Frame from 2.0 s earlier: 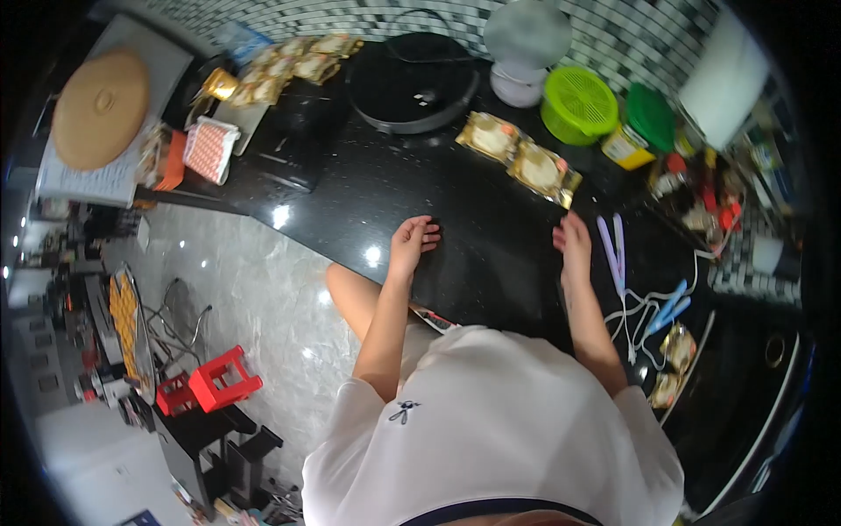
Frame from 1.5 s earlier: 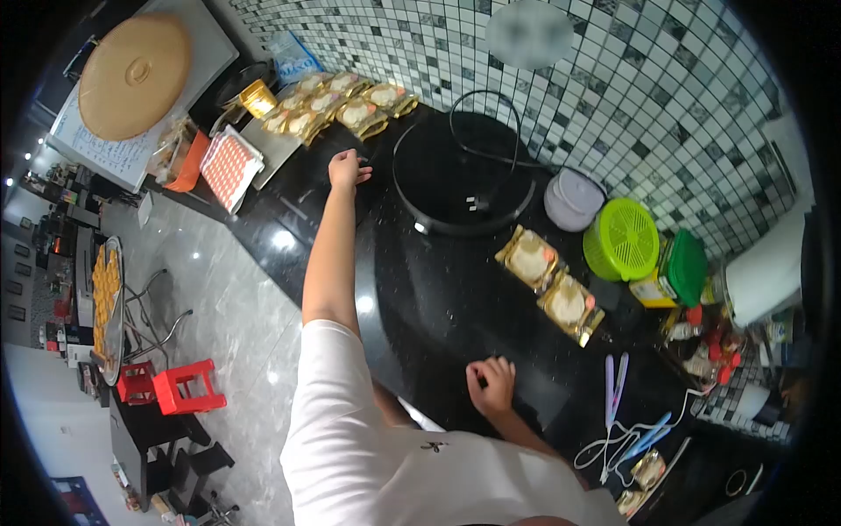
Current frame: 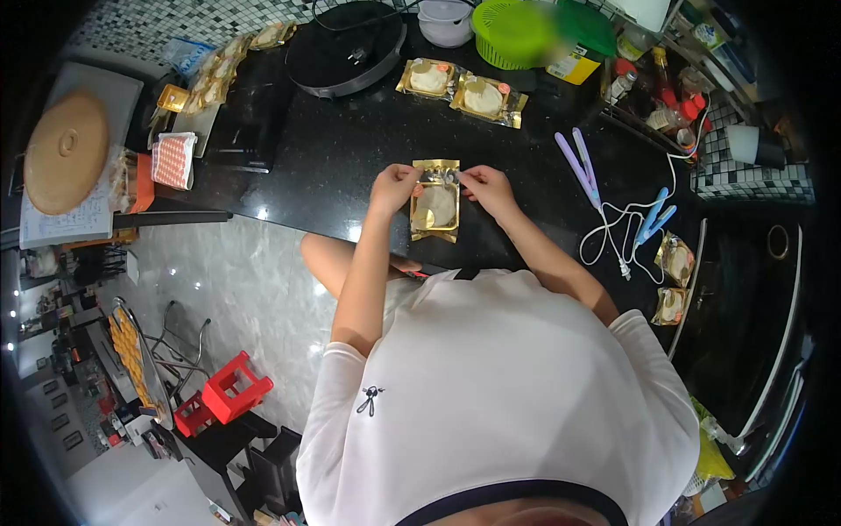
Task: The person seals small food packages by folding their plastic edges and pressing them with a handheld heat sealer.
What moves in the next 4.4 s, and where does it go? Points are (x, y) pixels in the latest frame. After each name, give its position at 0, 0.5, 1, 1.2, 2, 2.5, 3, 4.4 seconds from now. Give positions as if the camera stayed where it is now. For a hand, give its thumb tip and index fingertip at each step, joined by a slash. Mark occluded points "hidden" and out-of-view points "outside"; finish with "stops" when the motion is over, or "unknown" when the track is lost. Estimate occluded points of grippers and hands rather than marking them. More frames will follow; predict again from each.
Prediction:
gold and clear mooncake packet: (435, 204) (450, 204) (455, 216) (456, 218) (474, 217) (479, 218) (475, 208) (470, 197)
left hand: (418, 169)/(414, 177) (422, 188)/(418, 188) (430, 200)/(431, 192) (429, 203)/(433, 199) (431, 209)/(433, 203) (433, 208)/(437, 204) (444, 202)/(445, 202) (440, 190)/(441, 196)
right hand: (459, 175)/(461, 177) (469, 185)/(468, 180) (479, 198)/(474, 189) (480, 201)/(476, 185) (483, 206)/(481, 200) (485, 209)/(484, 203) (497, 198)/(491, 196) (493, 185)/(488, 181)

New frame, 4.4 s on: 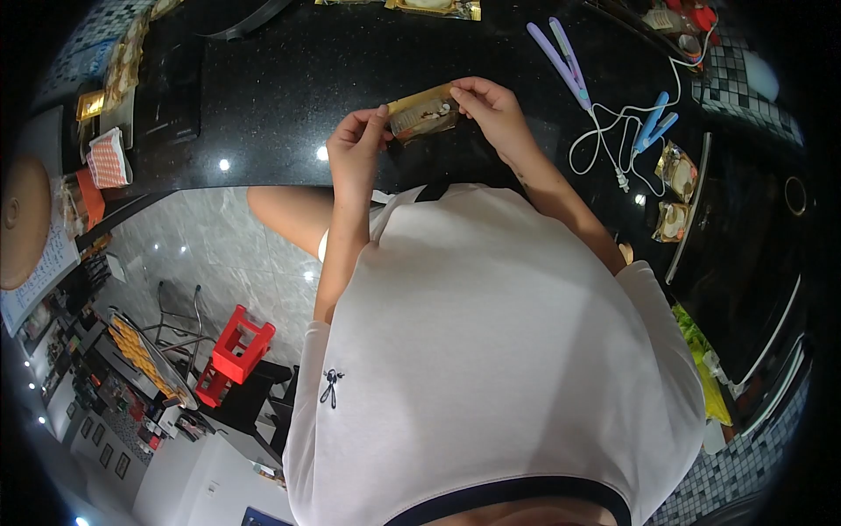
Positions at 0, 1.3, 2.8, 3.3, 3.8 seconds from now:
right hand: (453, 92)/(446, 88) (458, 93)/(450, 92) (447, 100)/(443, 96) (444, 104)/(442, 96) (444, 107)/(441, 95)

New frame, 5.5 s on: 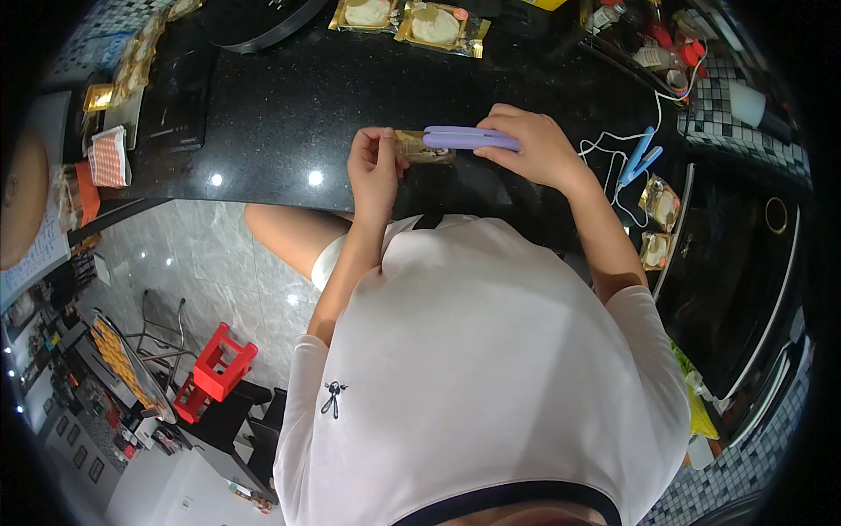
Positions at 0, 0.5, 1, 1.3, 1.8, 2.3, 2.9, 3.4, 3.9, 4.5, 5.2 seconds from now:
gold and clear mooncake packet: (423, 150) (425, 147) (428, 149) (432, 144) (434, 141) (436, 142) (438, 140) (439, 140) (440, 140) (391, 133) (432, 146)
purple handheld heat sealer: (480, 138) (475, 137) (474, 135) (481, 131) (491, 126) (481, 127) (491, 126) (509, 120) (484, 125) (528, 108) (535, 116)
left hand: (390, 131)/(393, 137) (395, 131)/(399, 137) (403, 130)/(404, 128) (410, 121)/(411, 123) stops
right hand: (486, 154)/(487, 131) (477, 159)/(479, 129) (474, 148)/(476, 132) (482, 143)/(484, 129) (496, 144)/(493, 119) (482, 138)/(487, 124) (496, 141)/(495, 123) (511, 141)/(508, 116) (487, 138)/(487, 120) (518, 115)/(544, 96) (440, 130)/(436, 137)

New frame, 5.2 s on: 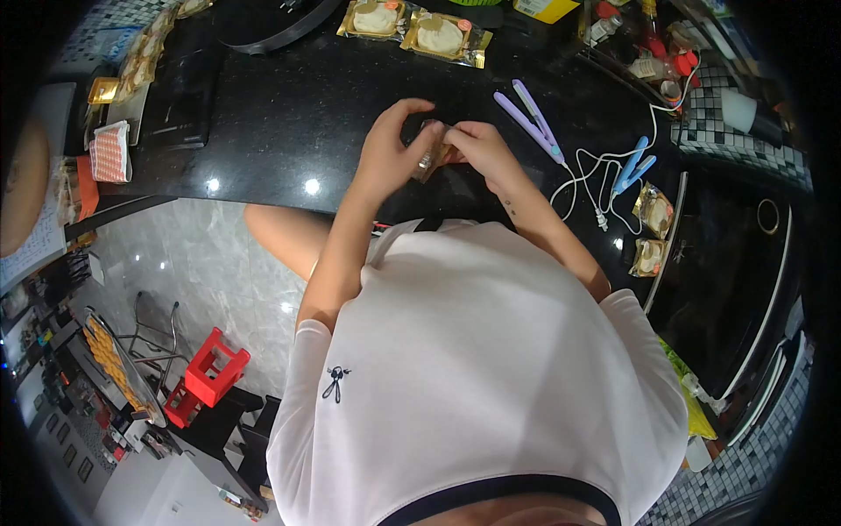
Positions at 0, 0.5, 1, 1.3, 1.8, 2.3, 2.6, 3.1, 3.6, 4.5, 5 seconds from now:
purple handheld heat sealer: (534, 122) (534, 122) (534, 122) (534, 122) (534, 122) (530, 115) (530, 113) (479, 139) (494, 146) (481, 145) (489, 144)
left hand: (440, 130)/(426, 113) (409, 159)/(410, 153) (398, 147)/(397, 145) (398, 142)/(396, 142) (402, 148)/(398, 144) stops
right hand: (443, 135)/(439, 142) (449, 142)/(451, 138) (445, 139)/(443, 139) (453, 139)/(450, 139) (454, 141)/(451, 135) (509, 112)/(527, 94) (523, 123)/(535, 106) (485, 154)/(477, 123) (500, 165)/(494, 131) (483, 161)/(483, 134) (493, 161)/(490, 137)

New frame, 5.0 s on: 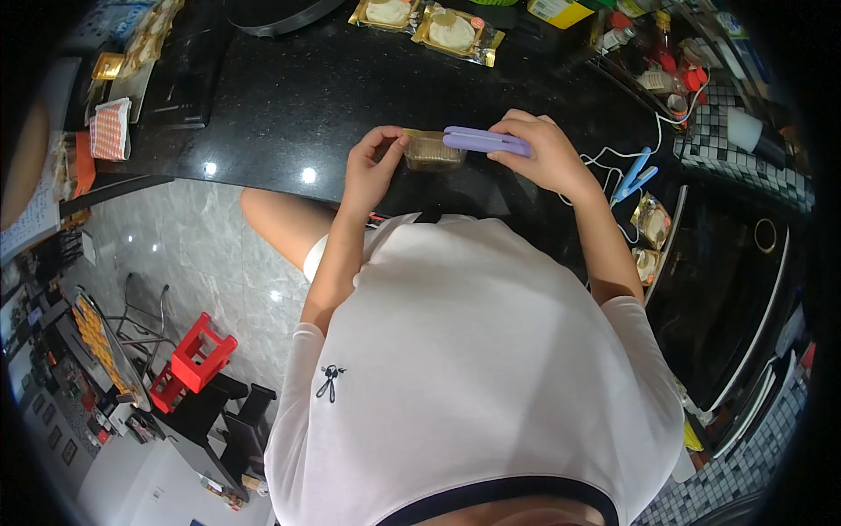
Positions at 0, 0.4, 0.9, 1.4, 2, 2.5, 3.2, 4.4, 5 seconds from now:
gold and clear mooncake packet: (432, 151) (434, 154) (439, 155) (393, 120) (414, 136) (425, 146) (436, 143) (442, 147) (443, 149)
purple handheld heat sealer: (495, 142) (475, 139) (477, 141) (529, 113) (522, 139) (475, 132) (500, 136) stops
left hand: (406, 140)/(406, 135) (406, 140)/(408, 135) (415, 146)/(411, 140) (418, 149)/(410, 150) (428, 98)/(421, 101) (411, 111)/(415, 111) (421, 113)/(426, 117) (441, 121)/(443, 123) (439, 120)/(444, 122)
right hand: (498, 160)/(497, 135) (474, 158)/(475, 132) (479, 156)/(477, 134) (521, 126)/(532, 110) (517, 143)/(518, 137) (472, 151)/(479, 130) (497, 137)/(492, 134) (505, 151)/(504, 142) (504, 153)/(507, 139)

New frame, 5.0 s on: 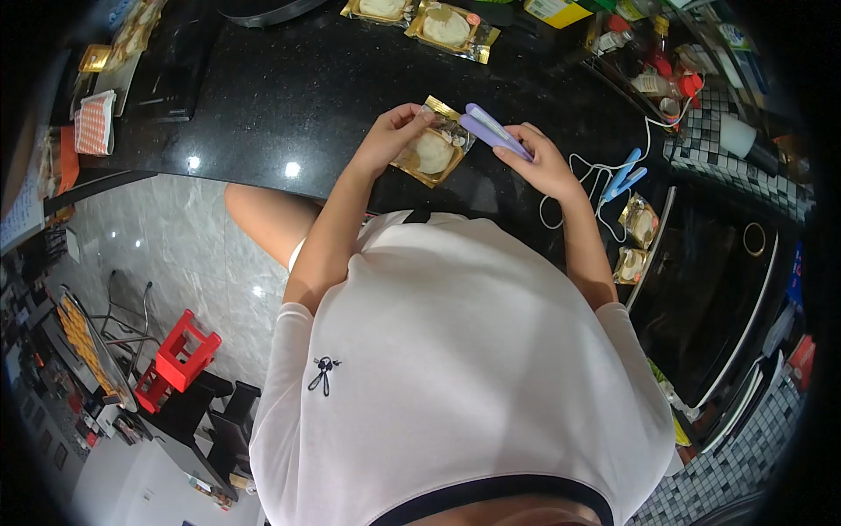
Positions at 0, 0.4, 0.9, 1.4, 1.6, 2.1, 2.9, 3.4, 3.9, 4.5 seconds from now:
gold and clear mooncake packet: (434, 146) (434, 148) (447, 130) (387, 148) (377, 160) (382, 179) (376, 161) (378, 170) (393, 178) (405, 100)
purple handheld heat sealer: (499, 135) (479, 133) (481, 122) (522, 113) (511, 115) (490, 131) (527, 129) (522, 119) (494, 130) (478, 102)
left hand: (431, 116)/(436, 118) (433, 117)/(435, 114) (452, 165)/(417, 100) (360, 178)/(382, 70) (334, 185)/(388, 64) (329, 197)/(404, 78) (305, 185)/(400, 84) (302, 191)/(401, 81) (331, 205)/(393, 82) (407, 155)/(343, 49)
right hand: (497, 152)/(500, 137) (475, 142)/(482, 131) (484, 132)/(485, 135) (521, 144)/(508, 98) (512, 151)/(497, 88) (485, 156)/(481, 118) (531, 162)/(519, 116) (520, 165)/(517, 106) (490, 165)/(491, 118) (484, 134)/(482, 116)

